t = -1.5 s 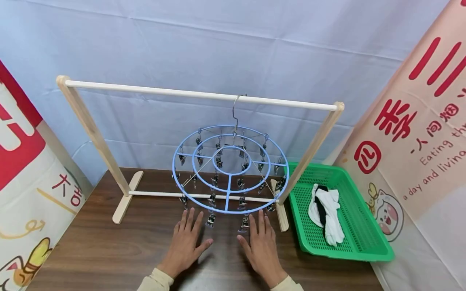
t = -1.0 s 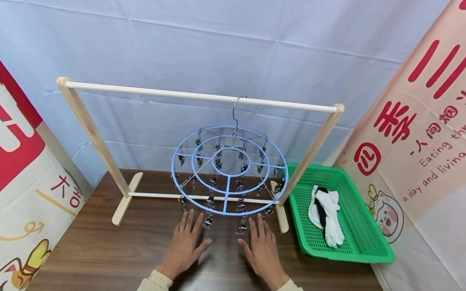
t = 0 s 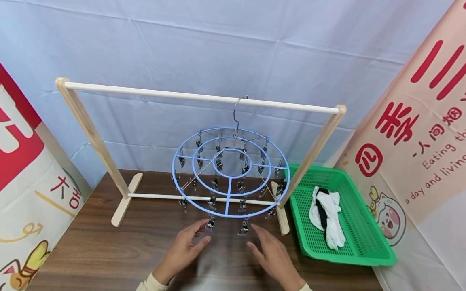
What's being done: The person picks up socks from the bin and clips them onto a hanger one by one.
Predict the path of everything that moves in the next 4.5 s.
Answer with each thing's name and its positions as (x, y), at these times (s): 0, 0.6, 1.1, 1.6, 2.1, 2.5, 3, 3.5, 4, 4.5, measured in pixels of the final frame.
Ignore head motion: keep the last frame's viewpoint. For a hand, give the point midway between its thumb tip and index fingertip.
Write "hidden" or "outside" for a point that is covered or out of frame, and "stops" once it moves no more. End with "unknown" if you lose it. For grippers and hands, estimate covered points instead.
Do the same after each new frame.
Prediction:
white sock: (331, 217) (331, 217) (331, 217) (331, 217) (324, 201) (324, 201) (329, 212) (329, 214) (330, 213) (324, 198)
right hand: (255, 232) (279, 222) (294, 216) (314, 209) (326, 201) (333, 200) (338, 200) (337, 195) (339, 196) (332, 199)

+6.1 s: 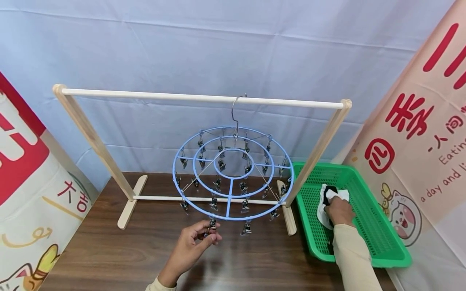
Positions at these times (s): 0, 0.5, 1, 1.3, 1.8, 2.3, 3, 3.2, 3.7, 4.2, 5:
white sock: (331, 196) (330, 197) (329, 199) (329, 196) (330, 194) (334, 212) (331, 212) (332, 209) (332, 209) (314, 214) (293, 231)
left hand: (224, 230) (225, 230) (224, 231) (224, 231) (224, 231) (221, 227) (238, 234) (244, 235) (253, 236) stops
right hand: (333, 206) (341, 203) (336, 206) (336, 203) (334, 198) (341, 195) (333, 195) (336, 188) (333, 191) (318, 197) (304, 213)

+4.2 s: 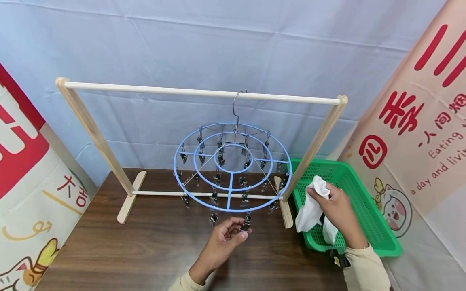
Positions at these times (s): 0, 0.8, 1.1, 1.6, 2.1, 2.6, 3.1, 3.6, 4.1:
white sock: (311, 207) (291, 223) (286, 225) (289, 230) (283, 232) (282, 231) (281, 230) (273, 242) (268, 243)
right hand: (314, 190) (301, 206) (298, 207) (294, 205) (294, 215) (292, 220) (285, 217) (280, 221) (274, 229)

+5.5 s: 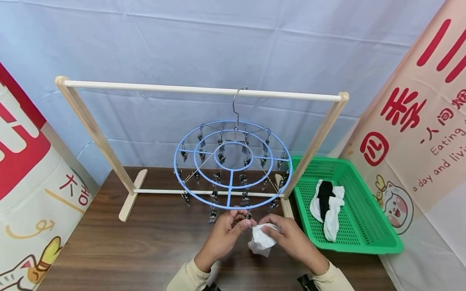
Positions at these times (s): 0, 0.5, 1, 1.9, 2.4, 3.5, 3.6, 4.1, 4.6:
white sock: (262, 240) (262, 240) (260, 235) (254, 238) (249, 239) (246, 245) (245, 246) stops
right hand: (265, 227) (265, 226) (266, 224) (257, 225) (253, 225) (255, 230) stops

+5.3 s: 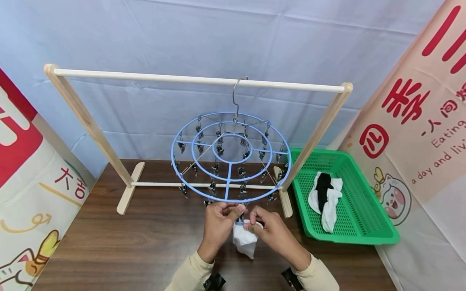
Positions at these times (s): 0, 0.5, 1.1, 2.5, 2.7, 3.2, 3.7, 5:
white sock: (245, 240) (246, 240) (246, 239) (243, 234) (245, 234) (241, 225) stops
left hand: (249, 205) (250, 207) (245, 214) (210, 206) (216, 207) (219, 208) (221, 210) (224, 213)
right hand: (253, 225) (255, 225) (256, 226) (255, 228) (256, 228) (264, 221) (288, 201) (325, 173)

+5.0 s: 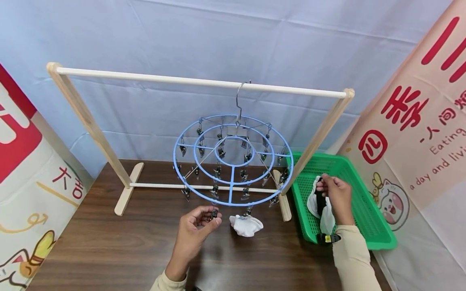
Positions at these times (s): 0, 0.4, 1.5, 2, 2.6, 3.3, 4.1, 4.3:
black sock: (321, 202) (321, 202) (321, 202) (321, 187) (309, 191) (305, 192) (304, 185) (304, 185)
white sock: (328, 215) (328, 215) (327, 204) (326, 202) (320, 198) (315, 199) (310, 204) (310, 203)
right hand: (325, 177) (330, 175) (345, 190) (329, 196) (325, 199) (326, 199) (312, 204) (311, 200)

